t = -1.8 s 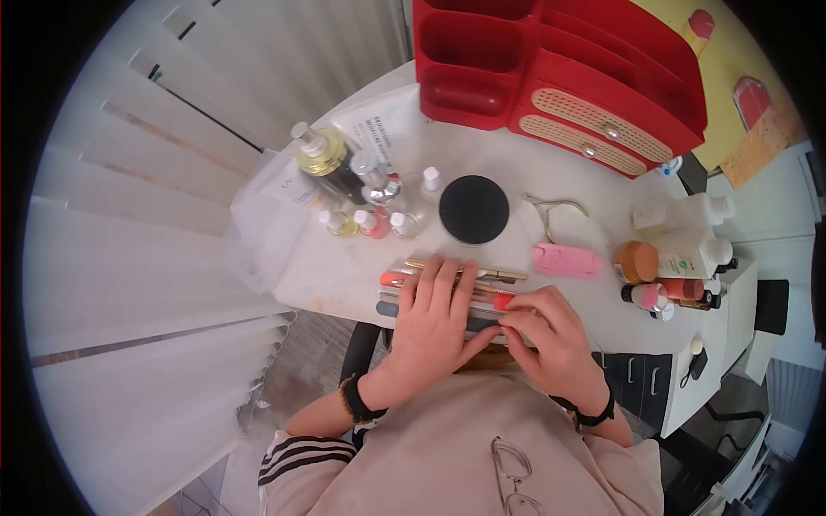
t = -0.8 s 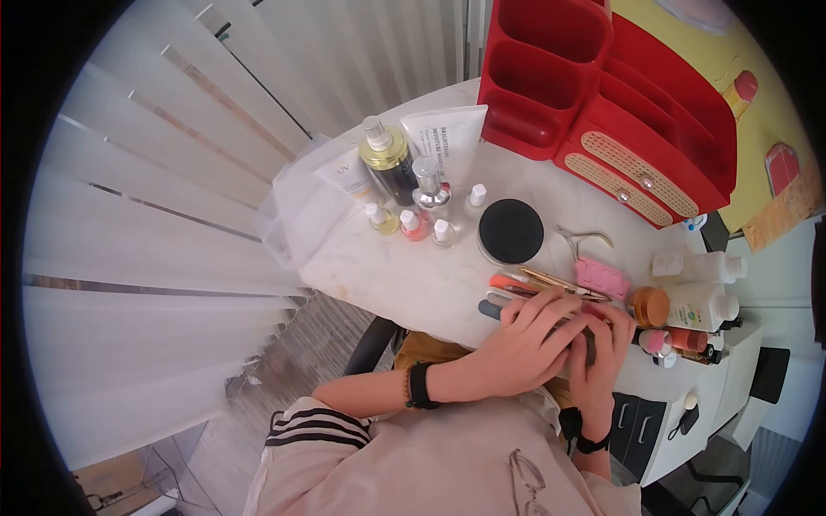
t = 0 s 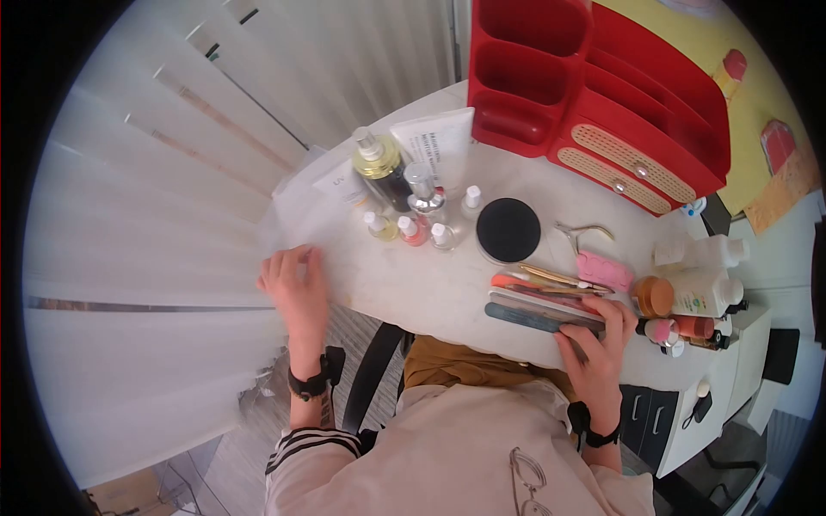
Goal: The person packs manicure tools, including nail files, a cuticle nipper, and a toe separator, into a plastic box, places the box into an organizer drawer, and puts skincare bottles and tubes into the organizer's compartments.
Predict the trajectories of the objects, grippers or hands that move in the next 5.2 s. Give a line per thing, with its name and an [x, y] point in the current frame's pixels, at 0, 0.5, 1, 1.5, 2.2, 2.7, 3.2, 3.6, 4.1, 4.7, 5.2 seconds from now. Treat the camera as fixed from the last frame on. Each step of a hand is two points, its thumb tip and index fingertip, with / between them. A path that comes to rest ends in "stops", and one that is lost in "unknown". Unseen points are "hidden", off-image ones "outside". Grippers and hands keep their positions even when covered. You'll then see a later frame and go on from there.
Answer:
clear plastic hinged box: [297, 217] [196, 229] [570, 381] [637, 404] [645, 399] [643, 394] [643, 392] [644, 393] [635, 384] [610, 369] [613, 366]
stack of gray and white nail files: [542, 313] [549, 320] [549, 320] [554, 319] [545, 319] [546, 323] [532, 351] [522, 344] [522, 352] [587, 406] [586, 404]
left hand: [316, 256]/[310, 249] [231, 305]/[221, 303] [483, 420]/[518, 418] [540, 359]/[563, 343] [534, 337]/[554, 328] [543, 341]/[561, 325] [527, 353]/[548, 346] [513, 350]/[538, 340] [510, 357]/[536, 346] [584, 409]/[606, 402] [583, 404]/[609, 394]
right hand: [564, 338]/[570, 329] [577, 345]/[585, 339] [660, 434]/[632, 339] [695, 407]/[667, 406] [700, 406]/[672, 402] [698, 402]/[671, 398] [697, 400]/[670, 397] [697, 404]/[670, 399] [689, 394]/[660, 390] [663, 378]/[638, 374] [665, 376]/[639, 370]

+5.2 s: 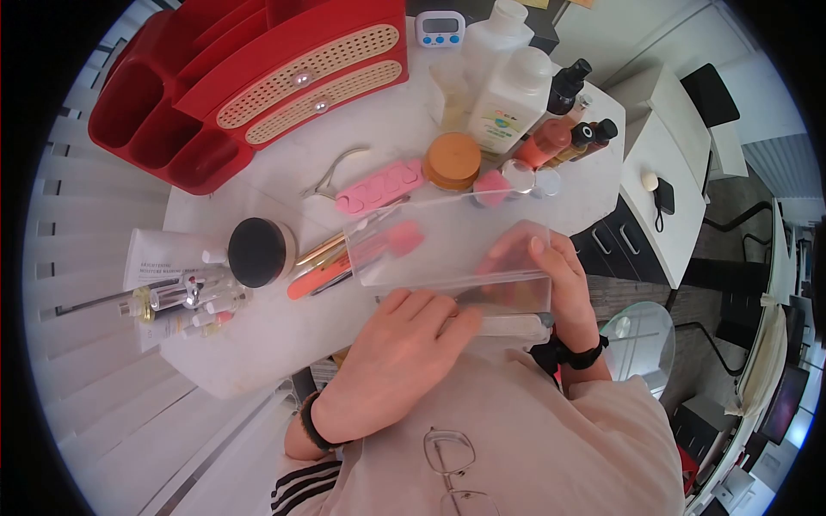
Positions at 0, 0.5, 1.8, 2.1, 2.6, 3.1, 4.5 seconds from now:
clear plastic hinged box: [458, 276] [445, 274] [436, 268] [438, 267] [454, 258] [508, 254] [513, 251]
stack of gray and white nail files: [478, 325] [437, 324] [425, 324] [420, 318] [453, 314] [504, 312] [509, 308]
orange nail file: [346, 262] [346, 262] [346, 262] [346, 262] [346, 262] [354, 255] [366, 260]
thin metal file with red tip: [356, 268] [356, 268] [356, 268] [356, 268] [356, 268] [356, 268] [372, 275]
left hand: [442, 348]/[465, 317] [501, 367]/[530, 312] [488, 359]/[527, 343] [487, 351]/[517, 321] [456, 337]/[475, 305] [351, 290]/[341, 255] [358, 306]/[350, 266]
right hand: [534, 239]/[497, 254] [526, 236]/[487, 253] [534, 228]/[486, 247] [539, 224]/[488, 242] [558, 232]/[503, 235] [602, 225]/[551, 232] [612, 222]/[559, 226]

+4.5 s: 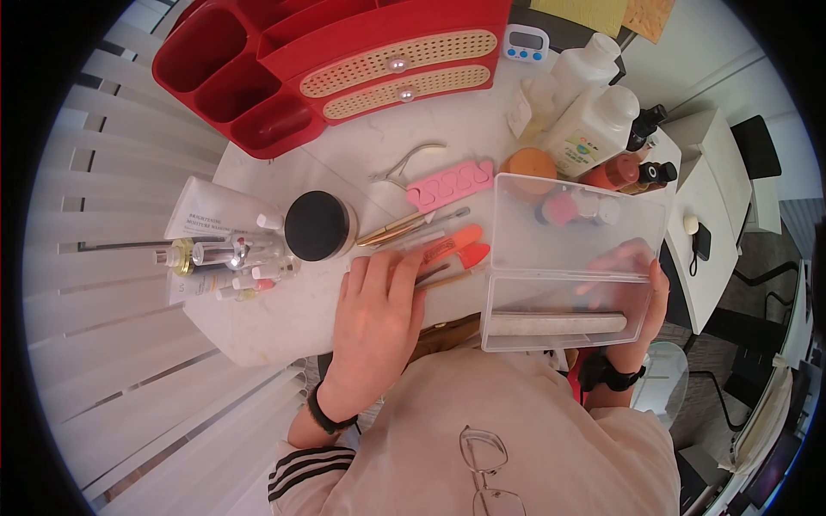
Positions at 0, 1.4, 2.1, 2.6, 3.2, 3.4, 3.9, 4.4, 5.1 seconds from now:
clear plastic hinged box: [570, 271] [566, 275] [568, 275] [565, 272] [555, 276] [556, 276] [484, 261] [467, 258] [459, 267]
stack of gray and white nail files: [558, 324] [554, 328] [556, 329] [552, 327] [547, 326] [548, 326] [515, 317] [489, 323] [471, 326]
orange nail file: [426, 254] [461, 287] [447, 288] [438, 283] [431, 278] [420, 275] [472, 325] [482, 299] [466, 303]
left hand: [414, 297]/[417, 257] [446, 297]/[455, 280] [418, 308]/[420, 288] [414, 300]/[420, 279] [401, 295]/[410, 273] [385, 292]/[393, 270] [442, 329]/[465, 304] [468, 314]/[485, 278] [409, 339]/[414, 309]
right hand: [663, 260]/[615, 255] [664, 262]/[613, 257] [664, 263]/[613, 258] [661, 261]/[612, 256] [657, 254]/[607, 254] [657, 255]/[607, 255] [586, 230]/[527, 234] [569, 225]/[514, 232] [557, 231]/[497, 240]

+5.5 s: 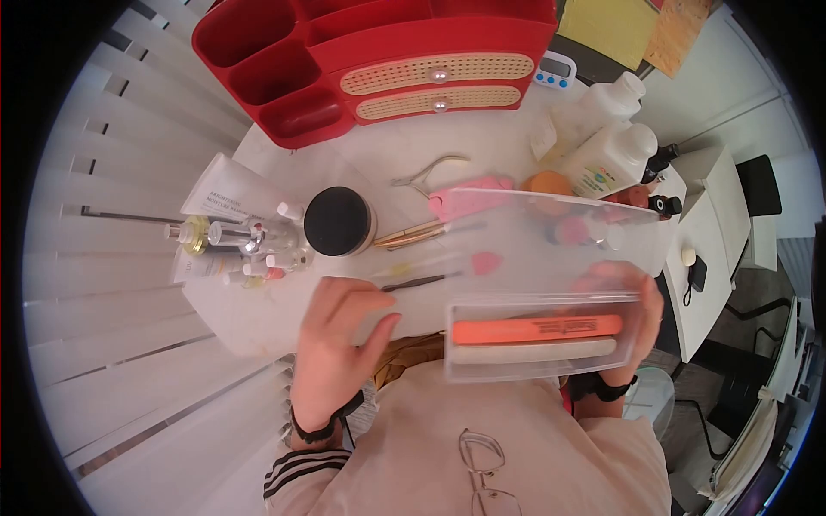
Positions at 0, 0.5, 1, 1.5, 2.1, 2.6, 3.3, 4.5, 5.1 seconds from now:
clear plastic hinged box: [545, 294] [598, 280] [581, 277] [575, 280] [562, 284] [548, 287] [524, 289] [515, 290] [589, 277]
stack of gray and white nail files: [533, 351] [581, 341] [566, 338] [559, 336] [550, 337] [540, 341] [520, 345] [507, 352] [576, 343]
orange nail file: [537, 329] [589, 318] [572, 315] [563, 315] [555, 315] [542, 319] [520, 324] [508, 330] [581, 319]
thin metal file with red tip: [436, 277] [438, 275] [437, 299] [438, 295] [428, 299] [532, 297] [507, 301] [503, 310] [577, 299]
clear cuticle pen with yellow band: [418, 264] [418, 264] [418, 264] [418, 264] [418, 264] [418, 264] [420, 343] [504, 302] [583, 289]
left hand: [385, 316]/[380, 297] [407, 304]/[411, 283] [394, 312]/[400, 298] [410, 316]/[417, 301] [386, 325]/[387, 311] [435, 324]/[416, 283] [396, 338]/[383, 320] [486, 381]/[419, 260] [406, 259]/[412, 223]
right hand: [655, 274]/[597, 265] [684, 289]/[638, 270] [677, 283]/[627, 267] [670, 279]/[620, 264] [661, 274]/[608, 265] [645, 278]/[589, 266] [623, 276]/[566, 266] [627, 303]/[564, 265] [683, 294]/[635, 264]

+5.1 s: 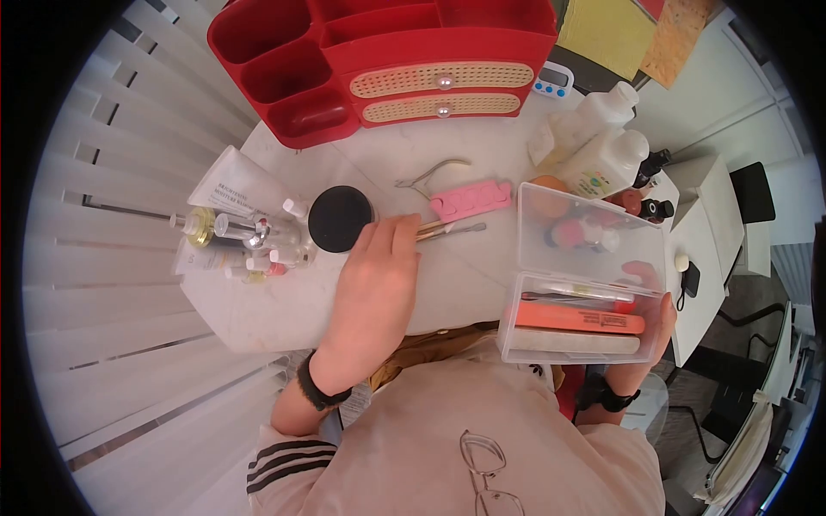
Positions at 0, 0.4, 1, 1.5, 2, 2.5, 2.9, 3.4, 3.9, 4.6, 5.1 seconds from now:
clear plastic hinged box: [587, 279] [583, 276] [569, 276] [549, 264] [553, 268] [533, 276] [504, 275] [500, 266] [503, 274] [475, 275] [463, 268]
stack of gray and white nail files: [574, 342] [571, 339] [560, 339] [557, 323] [551, 334] [536, 335] [531, 338] [526, 327] [511, 337] [482, 332] [473, 331]
orange nail file: [580, 319] [576, 316] [565, 315] [561, 301] [554, 309] [535, 311] [525, 312] [519, 304] [505, 316] [479, 312] [469, 310]
thin metal file with red tip: [574, 301] [573, 298] [561, 296] [551, 282] [554, 287] [533, 291] [524, 293] hidden hidden hidden hidden
clear cuticle pen with yellow band: [581, 290] [579, 287] [566, 287] [554, 269] [555, 277] [512, 286] hidden hidden hidden hidden hidden
bunch of gold manicure tools: [431, 230] [441, 238] [455, 255] [470, 257] [451, 261] [340, 316] [504, 319] [502, 289] [483, 301] [462, 302] [442, 295]
left hand: [411, 257]/[419, 222] [410, 261]/[422, 235] [408, 280]/[417, 261] [415, 294]/[417, 270] [415, 292]/[422, 267] [364, 336]/[358, 313] [486, 336]/[501, 313] [505, 318]/[520, 287] [456, 313]/[432, 246] [370, 278]/[419, 278] [367, 277]/[405, 286]
right hand: [677, 292]/[631, 266] [673, 292]/[625, 265] [661, 287]/[619, 260] [653, 266]/[603, 244] [653, 277]/[608, 248] [638, 273]/[581, 246] [574, 276]/[537, 261] [574, 271]/[536, 254] [596, 280]/[544, 251] [563, 269]/[518, 254] [528, 264]/[490, 258]

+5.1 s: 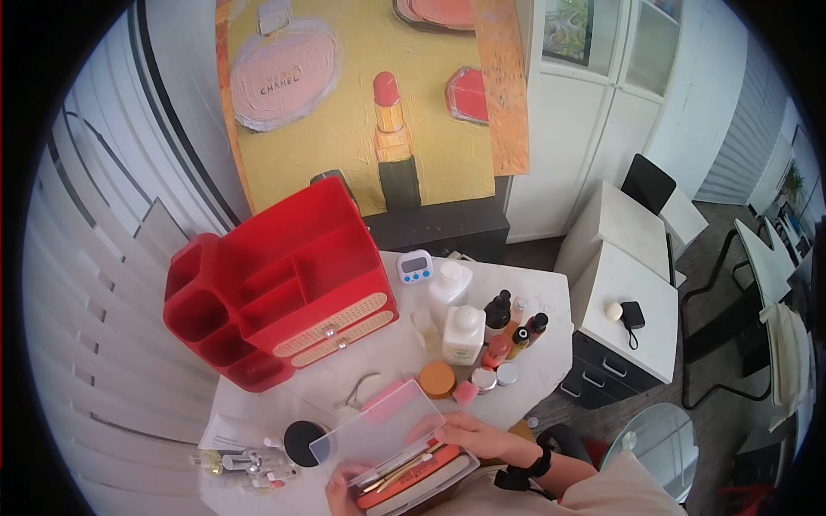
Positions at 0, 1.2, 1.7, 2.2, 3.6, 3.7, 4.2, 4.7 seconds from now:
clear plastic hinged box: [394, 451] [395, 457] [508, 445] [511, 421] [415, 454] stops
stack of gray and white nail files: [419, 488] [422, 490] [522, 485] [524, 464] [450, 486] [451, 486] hidden hidden
orange nail file: [410, 476] [414, 480] [517, 471] [519, 448] hidden hidden [466, 460] [471, 459]
bunch of gold manicure tools: [403, 467] [407, 470] [513, 463] [516, 438] [435, 459] stops
pink foam toe separator: [391, 400] [391, 400] [391, 400] [396, 394] [444, 474] [444, 474] [453, 480] [458, 478]
left hand: [334, 476]/[365, 473] [309, 478]/[364, 477] [388, 467]/[380, 447] [388, 427]/[382, 402] [427, 499]/[427, 481] [428, 498]/[429, 479] [439, 503]/[442, 473] [446, 509]/[449, 480]
right hand: [433, 433]/[409, 438] [440, 436]/[417, 444] [574, 408]/[536, 416] [589, 388]/[549, 401] [465, 436]/[438, 439] [465, 435]/[440, 438] [471, 435]/[444, 439] [474, 432]/[448, 437]

